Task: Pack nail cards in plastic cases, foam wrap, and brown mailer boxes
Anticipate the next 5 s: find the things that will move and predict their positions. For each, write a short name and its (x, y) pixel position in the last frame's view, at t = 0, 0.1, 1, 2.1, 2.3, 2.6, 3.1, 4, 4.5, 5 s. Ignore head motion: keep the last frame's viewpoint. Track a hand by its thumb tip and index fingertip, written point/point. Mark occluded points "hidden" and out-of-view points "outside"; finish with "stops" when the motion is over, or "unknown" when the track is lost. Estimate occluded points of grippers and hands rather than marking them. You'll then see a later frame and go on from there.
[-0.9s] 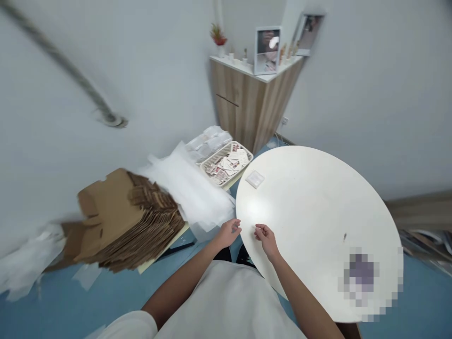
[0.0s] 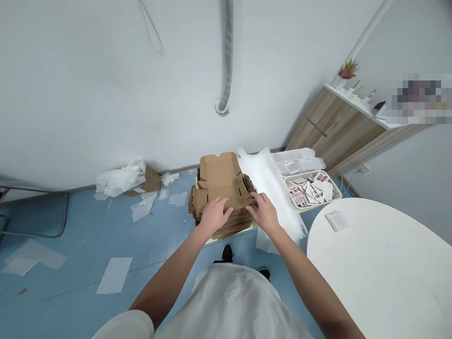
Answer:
flat brown cardboard mailer box: (221, 184) (221, 184) (223, 182) (218, 178) (229, 175) (271, 189) (363, 265) (367, 305) (368, 306) (361, 304)
left hand: (232, 208)/(230, 200) (230, 208)/(227, 201) (233, 213)/(228, 203) (204, 188)/(182, 171) (206, 180)/(190, 163) (247, 193)/(240, 168) (331, 249)/(333, 234) (351, 284)/(355, 265) (335, 312)/(355, 302) (332, 308)/(363, 292)
right hand: (250, 206)/(250, 194) (245, 200)/(245, 188) (248, 182)/(250, 183) (252, 196)/(243, 174) (261, 192)/(262, 174) (315, 218)/(317, 202) outside/(425, 330) outside outside outside/(409, 328)

